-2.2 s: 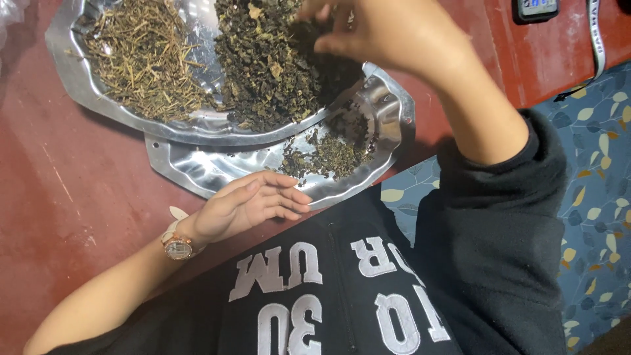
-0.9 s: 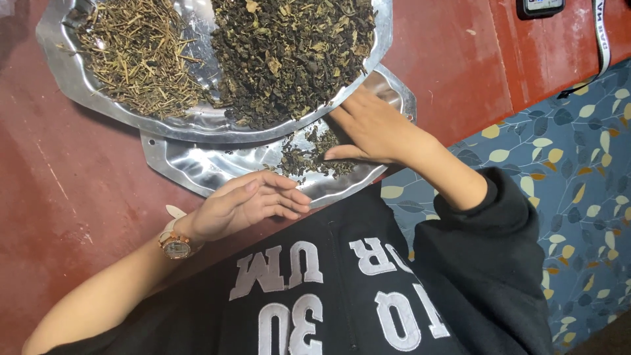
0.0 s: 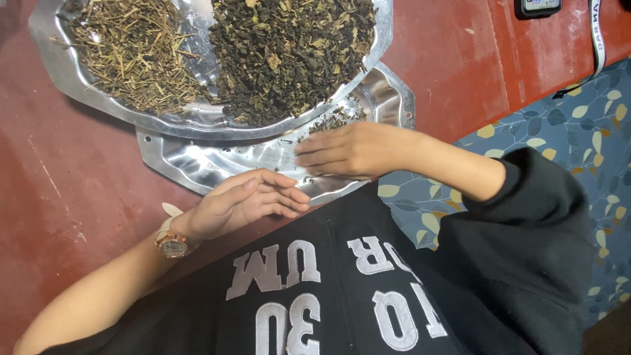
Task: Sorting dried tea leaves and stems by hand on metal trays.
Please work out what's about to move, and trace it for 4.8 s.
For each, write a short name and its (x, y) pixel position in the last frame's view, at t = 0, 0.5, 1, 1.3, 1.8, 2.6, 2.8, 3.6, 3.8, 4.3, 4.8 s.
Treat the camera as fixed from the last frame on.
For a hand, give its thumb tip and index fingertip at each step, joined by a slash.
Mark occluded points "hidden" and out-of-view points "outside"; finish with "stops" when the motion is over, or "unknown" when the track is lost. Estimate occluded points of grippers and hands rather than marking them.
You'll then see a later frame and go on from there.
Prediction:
small pile of tea leaf crumbs: (333, 125) (335, 141) (316, 151) (324, 152) (324, 152) (313, 151) (300, 155) (315, 159) stops
pinch of dried tea leaves: hidden hidden (336, 139) (364, 126) hidden hidden hidden hidden hidden hidden hidden
pinch of dried tea leaves: hidden hidden hidden hidden hidden hidden hidden (352, 132) (349, 74) hidden hidden
right hand: (321, 180)/(307, 172) (350, 178)/(340, 109) (335, 156)/(329, 145) (359, 141)/(350, 134) (317, 45)/outside (330, 173)/(323, 122) (310, 169)/(296, 138) (352, 143)/(341, 134) (338, 82)/(332, 74) (342, 42)/(342, 38) (365, 135)/(354, 121)

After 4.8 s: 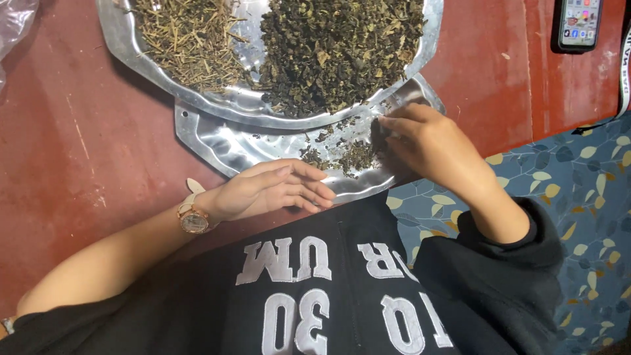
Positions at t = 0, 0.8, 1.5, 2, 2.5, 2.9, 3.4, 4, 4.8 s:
small pile of tea leaf crumbs: (347, 156) (360, 152) (376, 147) (383, 148) (383, 148) (383, 148) (371, 146) (356, 147) (368, 150)
pinch of tea leaf crumbs: hidden hidden hidden (378, 146) (411, 80) hidden hidden hidden hidden
right hand: (392, 140)/(383, 124) (337, 175)/(324, 173) (370, 166)/(362, 133) (379, 157)/(372, 145) (401, 83)/(396, 82) (378, 51)/(373, 22) (389, 167)/(391, 137) (376, 155)/(370, 142) (400, 114)/(400, 113)

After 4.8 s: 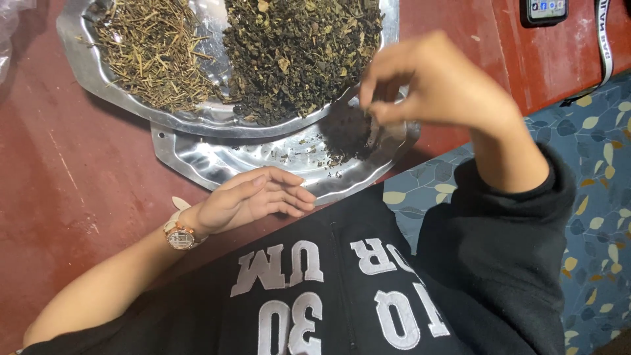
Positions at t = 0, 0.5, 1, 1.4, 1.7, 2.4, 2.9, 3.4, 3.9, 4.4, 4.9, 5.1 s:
left hand: (267, 182)/(299, 185) (266, 182)/(299, 185) (265, 184)/(298, 188) (266, 184)/(299, 187) (261, 181)/(301, 185) (264, 180)/(304, 185) (332, 169)/(328, 165) (335, 152)/(336, 150) (337, 143)/(335, 150) (333, 154)/(332, 158) (214, 134)/(227, 129) (260, 177)/(241, 150)
right hand: (367, 109)/(366, 108) (339, 81)/(329, 44) (281, 75)/(260, 17) (330, 110)/(351, 116) (343, 160)/(352, 151) (340, 155)/(341, 146) (360, 132)/(363, 126) (380, 138)/(380, 134) (390, 136)/(392, 134) (390, 138)/(393, 137) (394, 138)/(394, 136) (396, 138)/(394, 137)

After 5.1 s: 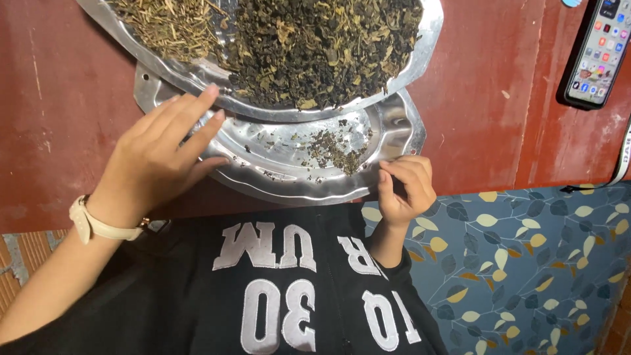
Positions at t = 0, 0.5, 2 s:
left hand: (231, 156)/(218, 121) (266, 136)/(216, 146) (314, 230)/(326, 161)
right hand: (383, 167)/(383, 165) (381, 175)/(378, 168) (323, 214)/(340, 147)

